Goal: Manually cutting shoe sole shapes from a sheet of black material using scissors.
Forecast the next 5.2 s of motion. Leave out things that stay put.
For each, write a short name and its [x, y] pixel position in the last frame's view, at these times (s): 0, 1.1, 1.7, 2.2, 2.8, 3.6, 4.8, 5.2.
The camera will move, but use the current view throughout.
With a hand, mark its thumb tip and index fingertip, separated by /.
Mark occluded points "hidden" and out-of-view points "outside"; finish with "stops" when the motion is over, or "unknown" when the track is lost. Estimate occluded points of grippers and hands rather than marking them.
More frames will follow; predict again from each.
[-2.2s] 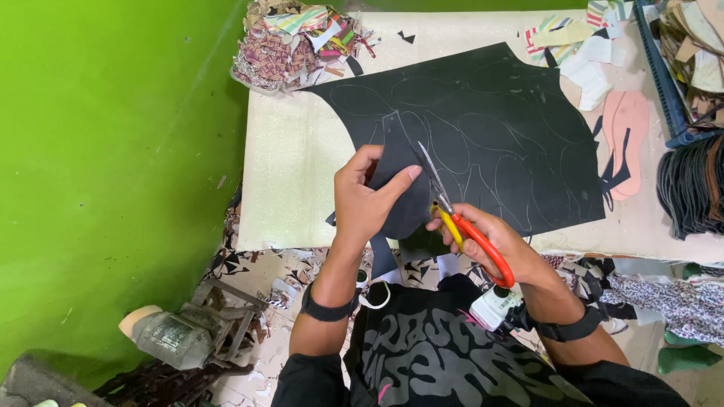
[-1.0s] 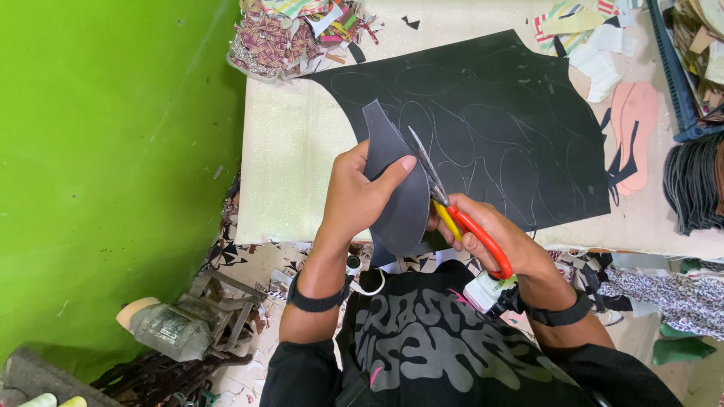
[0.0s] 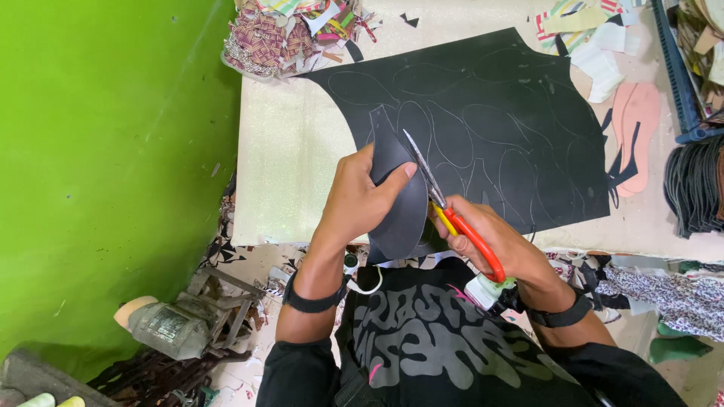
red and yellow handled scissors: [446, 211] [439, 205] [436, 203] [435, 202] [433, 205] [430, 202] [431, 204] [434, 196]
black cut-out sole piece: [397, 185] [395, 192] [394, 195] [393, 198] [393, 203] [395, 207] [402, 217] [407, 221]
left hand: [413, 166]/[409, 158] [409, 173]/[405, 172] [408, 175]/[404, 176] [409, 179]/[404, 179] [408, 184]/[405, 180] [399, 173]/[406, 185] [402, 178]/[413, 195] [410, 184]/[420, 198]
right hand: [448, 237]/[444, 230] [443, 235]/[440, 222] [431, 233]/[438, 223] [432, 232]/[436, 221] [430, 230]/[436, 227] [440, 235]/[426, 224] [436, 237]/[424, 219] [444, 241]/[425, 205]

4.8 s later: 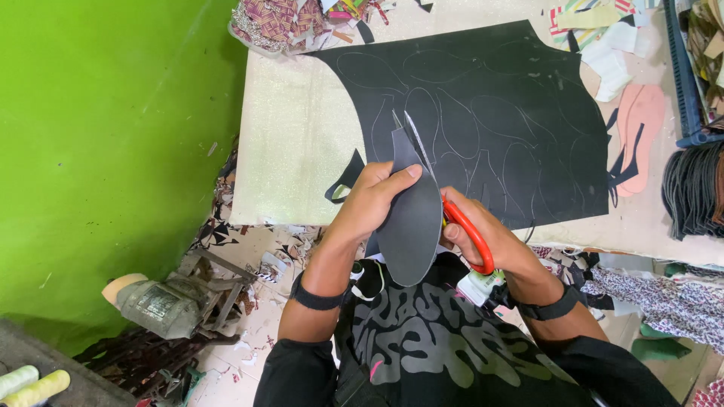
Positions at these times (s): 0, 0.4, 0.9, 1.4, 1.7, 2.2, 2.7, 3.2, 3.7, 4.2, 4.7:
red and yellow handled scissors: [441, 198] [443, 190] [462, 194] [471, 191] [479, 205] [473, 204] stops
black cut-out sole piece: [411, 209] [415, 213] [411, 180] [424, 160] [420, 142] [416, 140] [411, 143] [409, 147] [411, 149] [414, 154] [417, 157]
left hand: [414, 169]/[423, 188] [421, 176]/[429, 191] [412, 165]/[417, 151] [444, 168]/[438, 154] [446, 157]/[436, 135] [444, 150]/[431, 132] [442, 153]/[427, 135] [439, 158]/[425, 142] [440, 162]/[430, 149] [441, 169]/[432, 154] [442, 175]/[435, 158]
right hand: [446, 231]/[432, 212] [453, 235]/[432, 199] [446, 228]/[450, 205] [454, 221]/[464, 206] [489, 245]/[458, 205] [485, 240]/[450, 211] [475, 239]/[455, 222] [479, 238]/[454, 225] [475, 239]/[450, 225] [470, 247]/[448, 217] [475, 245]/[455, 221]

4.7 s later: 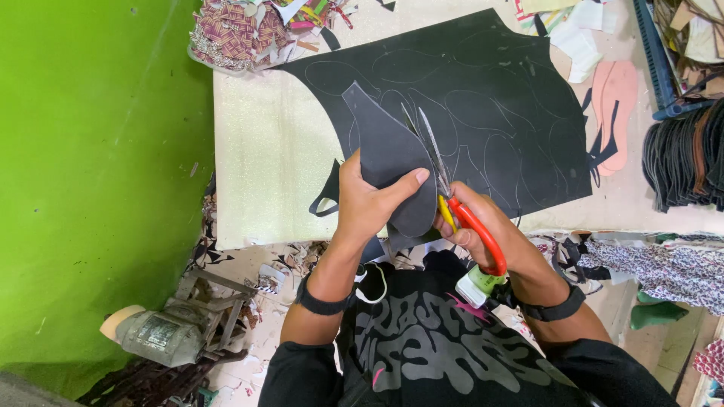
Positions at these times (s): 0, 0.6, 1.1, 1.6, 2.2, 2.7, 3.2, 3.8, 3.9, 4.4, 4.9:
black cut-out sole piece: [393, 158] [395, 165] [396, 168] [397, 169] [396, 171] [398, 173] [402, 176] [402, 178] [402, 178] [394, 173] [380, 169]
left hand: [420, 173]/[411, 156] [412, 168]/[409, 152] [412, 163]/[411, 167] [410, 161]/[408, 168] [410, 163]/[407, 173] [413, 167]/[410, 175] [420, 174]/[419, 178] [419, 179]/[416, 180] [418, 179]/[416, 180] [408, 171]/[408, 169] [399, 174]/[393, 161]
right hand: [460, 242]/[440, 216] [479, 241]/[440, 207] [470, 245]/[437, 214] [471, 249]/[435, 217] [467, 248]/[442, 227] [465, 254]/[443, 226] [452, 239]/[442, 217] [478, 260]/[436, 222] [469, 264]/[438, 222] [449, 215]/[448, 196] [475, 233]/[435, 211]

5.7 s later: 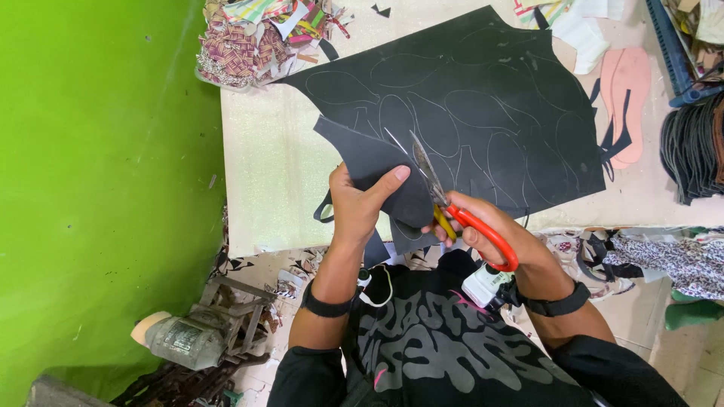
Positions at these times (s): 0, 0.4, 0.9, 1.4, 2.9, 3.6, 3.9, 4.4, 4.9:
red and yellow handled scissors: [448, 207] [443, 205] [441, 203] [449, 188] [471, 172] [471, 172] [471, 172] [444, 170] [436, 170]
black cut-out sole piece: [380, 170] [376, 169] [374, 170] [377, 169] [721, 170] outside outside hidden hidden
left hand: [402, 171]/[394, 159] [401, 167]/[390, 158] [398, 166]/[391, 158] [400, 168]/[389, 157] [651, 186]/[639, 187] [692, 153]/[664, 153] [537, 157]/[524, 159] [353, 208]/[334, 202] [332, 194]/[330, 200]
right hand: [470, 234]/[428, 218] [463, 243]/[438, 225] [459, 237]/[436, 223] [443, 214]/[451, 204] outside outside outside [477, 189]/[479, 173] [455, 197]/[465, 168]

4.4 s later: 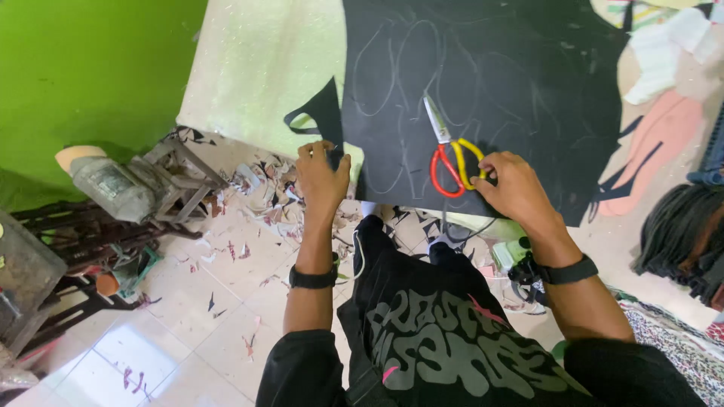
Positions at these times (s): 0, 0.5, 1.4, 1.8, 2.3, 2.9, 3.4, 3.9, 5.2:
red and yellow handled scissors: [448, 149] [442, 149] [447, 150] [450, 151] [497, 189] [448, 240] [456, 230] [433, 249] [400, 241]
large black sheet with traced sole outlines: [475, 85] [475, 85] [466, 97] [468, 103] [463, 112] [484, 132] [476, 132] [462, 135] [454, 135]
left hand: [346, 158]/[329, 145] [332, 138]/[328, 144] [372, 187]/[362, 184] [382, 177]/[375, 184] [391, 178]/[391, 176] [382, 180]/[386, 170] [374, 180]/[374, 172] [378, 186]/[375, 173] [385, 198]/[376, 184]
right hand: [474, 181]/[483, 166] [451, 183]/[472, 158] [454, 184]/[476, 153] [459, 185]/[477, 168] [491, 217]/[491, 208] [445, 242]/[430, 251] [447, 239]/[445, 238] [435, 261]/[431, 255] [402, 243]/[387, 251]

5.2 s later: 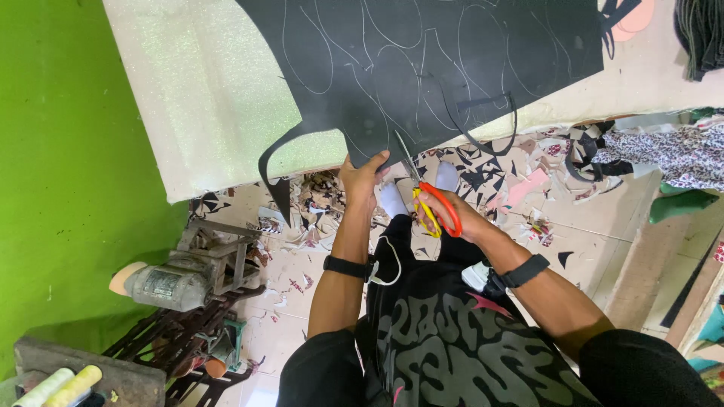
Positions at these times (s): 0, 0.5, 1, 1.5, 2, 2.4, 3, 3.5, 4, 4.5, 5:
red and yellow handled scissors: [423, 190] [419, 187] [420, 183] [415, 176] [414, 166] [413, 162] [412, 156] [415, 154] stops
left hand: [386, 154]/[370, 144] [385, 154]/[370, 148] [387, 153]/[376, 147] [389, 154]/[375, 146] [393, 157]/[386, 153] [396, 158]/[388, 152] [395, 158]/[390, 154] [396, 160]/[391, 154] [397, 161]/[393, 156] [396, 161]/[390, 158] [394, 163]/[387, 159]
right hand: [425, 190]/[412, 206] [424, 190]/[415, 206] [433, 183]/[412, 203] [418, 178]/[409, 195] [413, 169]/[404, 187] [415, 162]/[402, 181] [412, 156]/[406, 180] [413, 154]/[412, 179] [413, 153]/[414, 174] stops

